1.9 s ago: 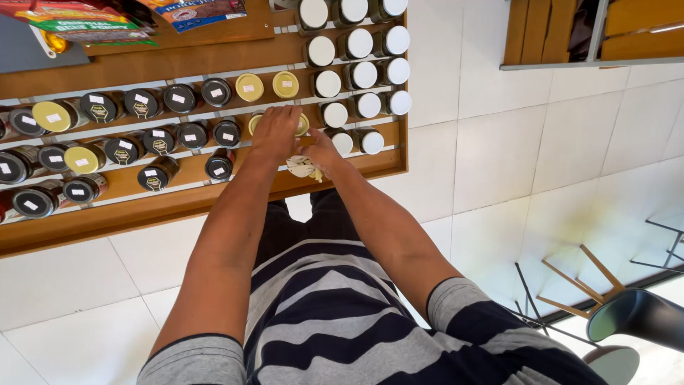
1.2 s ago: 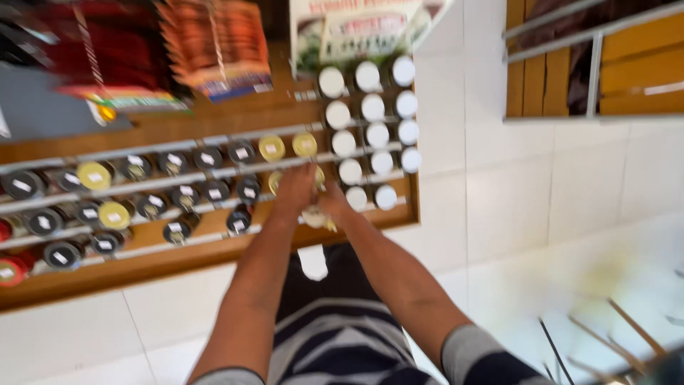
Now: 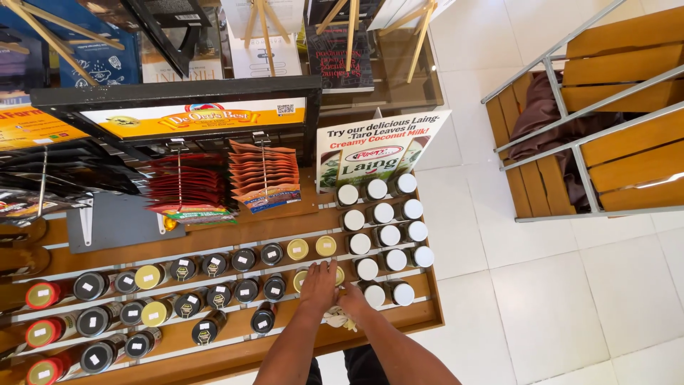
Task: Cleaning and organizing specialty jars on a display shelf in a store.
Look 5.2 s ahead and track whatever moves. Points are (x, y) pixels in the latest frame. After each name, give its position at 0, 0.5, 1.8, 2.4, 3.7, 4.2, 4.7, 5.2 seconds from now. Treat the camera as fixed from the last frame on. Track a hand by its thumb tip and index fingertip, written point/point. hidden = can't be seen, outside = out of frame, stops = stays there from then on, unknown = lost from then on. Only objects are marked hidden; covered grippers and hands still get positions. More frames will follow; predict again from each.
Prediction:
cream cleaning cloth: (339, 319) (340, 320) (376, 347) (347, 357) hidden hidden (318, 331) (313, 317)
black-lidded jar with red label: (263, 319) (263, 319) (263, 319) (263, 319) (263, 319) (263, 319) (243, 294) (246, 332)
left hand: (335, 292)/(332, 259) (336, 291)/(332, 259) (227, 318)/(228, 315) (252, 262)/(256, 252) (285, 286)/(281, 261) (222, 284)/(220, 271) (251, 307)/(229, 285) (255, 339)/(230, 325)
right hand: (341, 298)/(337, 284) (342, 301)/(343, 281) (382, 337)/(372, 342) (355, 351)/(347, 346) (304, 282)/(317, 258) (310, 288)/(325, 271) (314, 317)/(321, 307) (309, 321)/(309, 301)

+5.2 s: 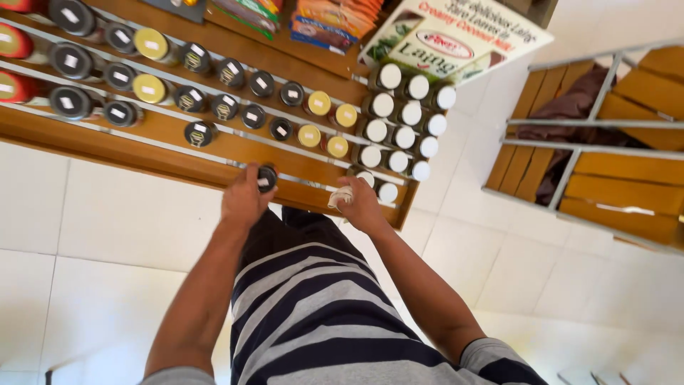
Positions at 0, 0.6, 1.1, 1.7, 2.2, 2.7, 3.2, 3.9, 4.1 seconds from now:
cream cleaning cloth: (341, 197) (319, 193) (292, 188) (331, 138) (384, 160) (419, 108) (368, 135) (336, 154) (306, 172)
black-lidded jar with red label: (265, 179) (316, 196) (303, 139) (318, 152) (333, 190) (336, 148) (322, 126) (288, 118) (305, 110)
left hand: (276, 189)/(256, 165) (334, 228)/(326, 161) (317, 182)/(321, 114) (353, 186)/(376, 116) (348, 216)/(382, 137) (297, 101)/(372, 75) (330, 116)/(367, 35) (232, 19)/outside (294, 101)/outside
right hand: (337, 198)/(343, 182) (330, 170)/(316, 159) (337, 150)/(320, 137) (336, 190)/(329, 120) (384, 185)/(389, 130) (414, 154)/(449, 100) (411, 120)/(426, 64) (389, 112)/(380, 80) (403, 116)/(369, 59)

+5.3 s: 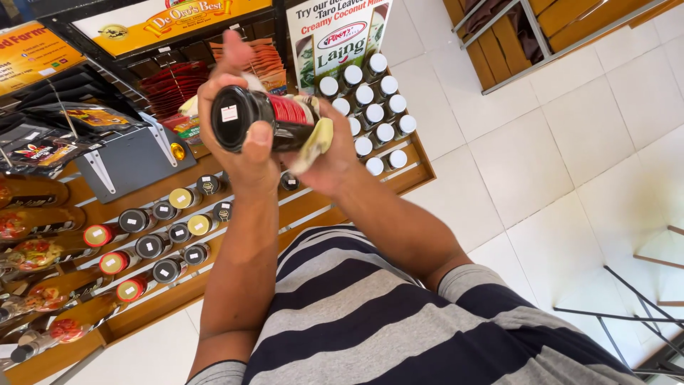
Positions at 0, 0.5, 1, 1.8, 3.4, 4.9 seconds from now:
cream cleaning cloth: (312, 144) (355, 103) (324, 159) hidden hidden (322, 223)
black-lidded jar with red label: (262, 120) (285, 122) (262, 126) (274, 120) (300, 141) (295, 199)
left hand: (267, 125)/(247, 87) (313, 112)/(277, 89) (266, 125)/(254, 91) (291, 120)/(249, 80) (313, 160)/(296, 124) (298, 208)/(285, 190)
right hand: (310, 95)/(291, 92) (378, 103)/(374, 95) (327, 96)/(326, 121) (278, 165)/(305, 109) (296, 185)/(291, 161) (300, 213)/(299, 201)

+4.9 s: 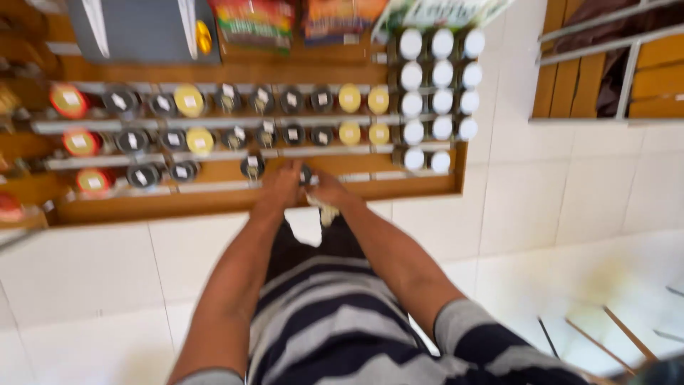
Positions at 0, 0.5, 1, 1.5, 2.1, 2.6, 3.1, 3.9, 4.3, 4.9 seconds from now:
black-lidded jar with red label: (306, 175) (302, 180) (301, 177) (301, 176) (303, 175) (303, 174) (305, 175) (303, 173) (304, 191) (304, 191)
left hand: (307, 191)/(300, 164) (303, 195)/(297, 167) (304, 194)/(299, 166) (309, 192)/(297, 163) (311, 192)/(296, 163) (309, 192)/(295, 163) (309, 193)/(294, 166) (307, 194)/(288, 173) (271, 228)/(262, 214) (258, 235)/(255, 223)
right hand: (304, 190)/(308, 175) (305, 197)/(309, 177) (307, 197)/(313, 175) (310, 197)/(312, 181) (310, 195)/(315, 173) (309, 193)/(314, 173) (309, 195)/(315, 174) (313, 196)/(321, 175) (359, 209)/(360, 203) (333, 166)/(323, 138)

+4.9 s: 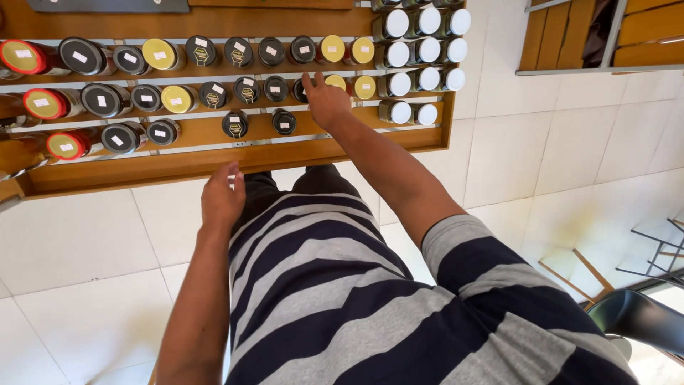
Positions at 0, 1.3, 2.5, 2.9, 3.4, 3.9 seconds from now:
cream cleaning cloth: hidden hidden (326, 99) (339, 87) (472, 18) outside
black-lidded jar with red label: (302, 91) (315, 106) hidden (315, 90) (312, 23) outside
left hand: (240, 175)/(236, 164) (267, 143)/(266, 130) (353, 121)/(356, 79) (354, 109)/(358, 65) (316, 81)/outside (310, 65)/outside
right hand: (318, 105)/(307, 73) (318, 127)/(325, 88) (311, 116)/(321, 68) (321, 102)/(331, 54) (435, 39)/outside (399, 9)/outside

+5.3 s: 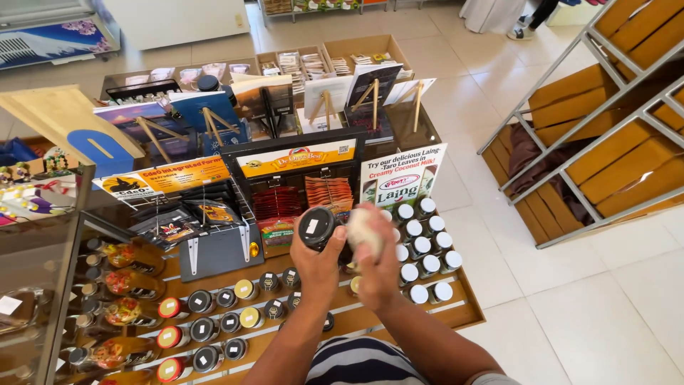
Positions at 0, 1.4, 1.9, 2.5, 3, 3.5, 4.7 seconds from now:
cream cleaning cloth: (364, 230) (343, 221) (356, 274) (348, 252) (351, 273) (353, 287) (373, 350)
black-lidded jar with red label: (320, 232) (335, 232) (345, 225) (320, 212) (334, 219) (341, 258) (345, 292)
left hand: (341, 227)/(323, 213) (362, 240)/(345, 202) (365, 229)/(339, 201) (319, 211)/(315, 187) (334, 216)/(313, 204) (344, 267)/(332, 245) (341, 300)/(346, 286)
right hand: (366, 242)/(372, 215) (344, 228)/(338, 203) (365, 235)/(345, 232) (326, 264)/(346, 207) (337, 237)/(364, 212) (345, 281)/(345, 256) (359, 334)/(362, 329)

